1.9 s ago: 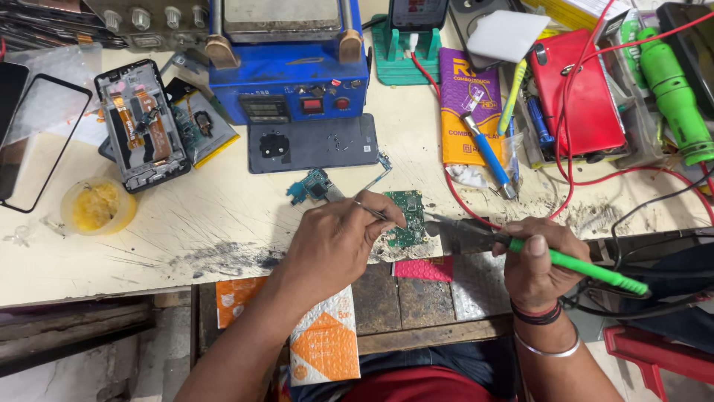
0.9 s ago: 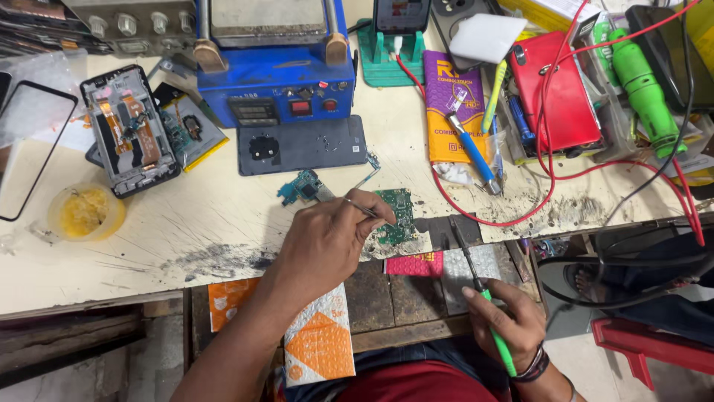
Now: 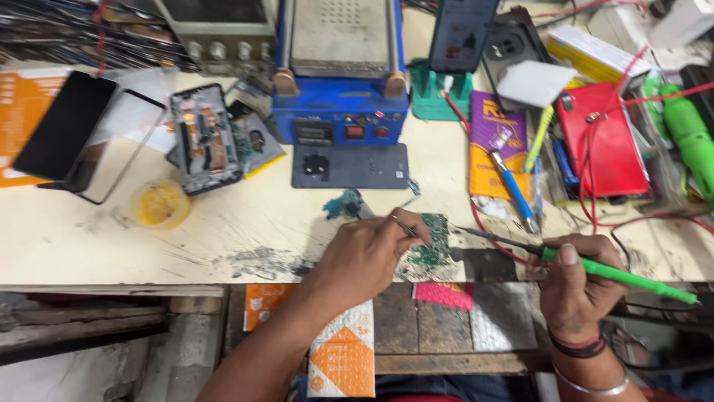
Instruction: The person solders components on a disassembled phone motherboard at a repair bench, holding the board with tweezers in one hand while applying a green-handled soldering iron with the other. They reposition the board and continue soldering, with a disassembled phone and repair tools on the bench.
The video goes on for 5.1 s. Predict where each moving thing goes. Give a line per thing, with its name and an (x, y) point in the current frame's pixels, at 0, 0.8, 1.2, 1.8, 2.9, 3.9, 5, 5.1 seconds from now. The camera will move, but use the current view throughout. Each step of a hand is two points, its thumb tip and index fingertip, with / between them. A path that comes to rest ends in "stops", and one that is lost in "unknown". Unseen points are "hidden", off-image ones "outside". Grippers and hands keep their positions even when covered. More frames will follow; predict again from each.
green-handled soldering iron: (582, 264) (566, 259) (562, 258) (562, 258) (565, 265) (563, 269) (561, 259) (561, 258)
right hand: (570, 249)/(561, 255) (551, 242)/(543, 248) (545, 241)/(536, 247) (546, 242)/(532, 246) (546, 249)/(535, 252) (545, 252)/(534, 256) (541, 241)/(529, 243) (540, 241)/(528, 242)

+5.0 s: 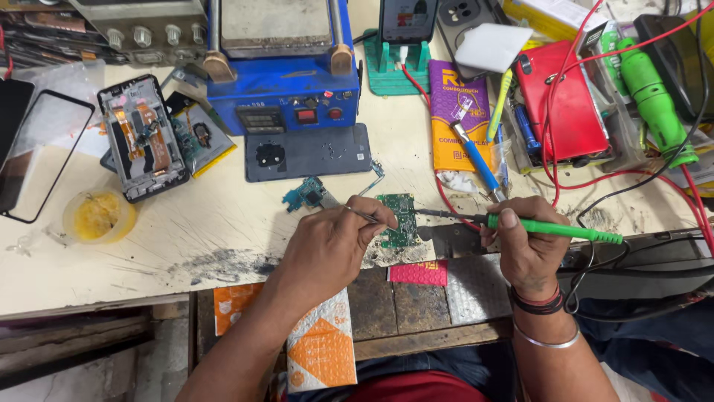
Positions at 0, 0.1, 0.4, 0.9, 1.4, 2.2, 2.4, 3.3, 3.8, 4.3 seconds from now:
green-handled soldering iron: (529, 226) (529, 225) (529, 225) (530, 224) (529, 225) (528, 225) (527, 223) (517, 236) (523, 242) (524, 232)
metal tweezers: (367, 217) (367, 216) (368, 216) (368, 216) (368, 216) (368, 216) (367, 216) (362, 226) (360, 234) (364, 227)
left hand: (374, 224)/(368, 220) (375, 224)/(368, 220) (373, 225)/(371, 216) (374, 225)/(373, 217) (376, 223)/(367, 220) (373, 223)/(369, 219) (373, 223)/(369, 217) (374, 231)/(375, 219) (376, 239)/(374, 226) (373, 234)/(370, 221)
right hand: (508, 210)/(497, 212) (508, 210)/(497, 212) (509, 210)/(498, 213) (509, 210)/(499, 212) (510, 208)/(498, 211) (508, 209)/(498, 212) (508, 207)/(499, 213) (497, 221)/(490, 223) (503, 230)/(492, 230) (506, 220)/(495, 221)

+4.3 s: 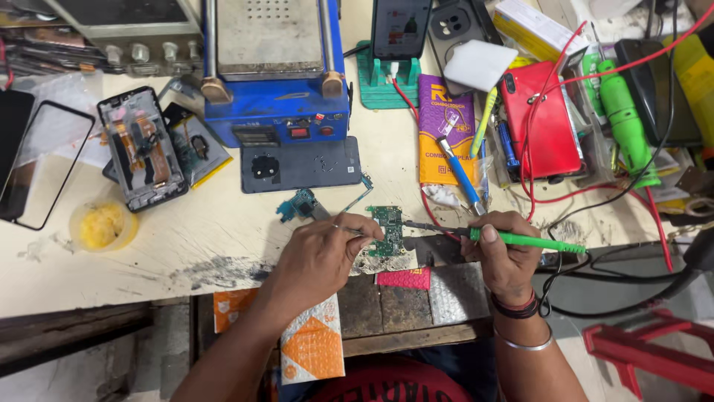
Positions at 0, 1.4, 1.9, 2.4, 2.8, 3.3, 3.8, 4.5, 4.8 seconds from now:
green-handled soldering iron: (504, 238) (487, 246) (495, 244) (507, 232) (505, 242) (507, 249) stops
metal tweezers: (355, 232) (334, 236) (342, 237) (344, 248) (346, 260) stops
left hand: (363, 239)/(360, 227) (351, 239)/(348, 228) (356, 241)/(351, 232) (364, 246)/(359, 237) (365, 258)/(363, 244) stops
right hand: (488, 227)/(478, 226) (470, 232)/(462, 231) (478, 230)/(469, 230) (488, 217)/(478, 222) (487, 226)/(478, 231) (489, 235)/(482, 239) stops

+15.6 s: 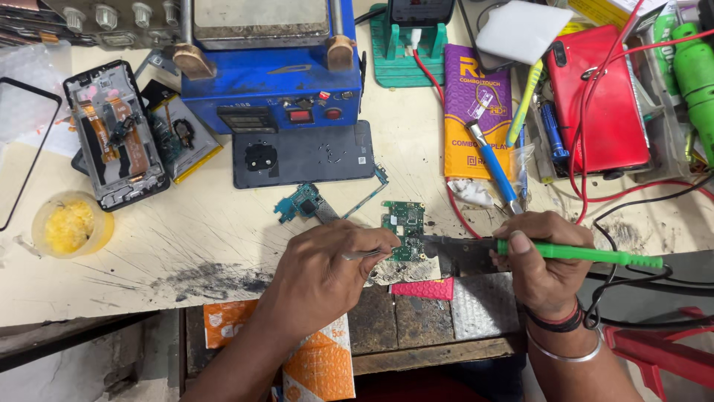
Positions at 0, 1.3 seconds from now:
green-handled soldering iron: (539, 249) outside
metal tweezers: (364, 255) (363, 233)
right hand: (522, 229)/(513, 237) outside/(709, 303)

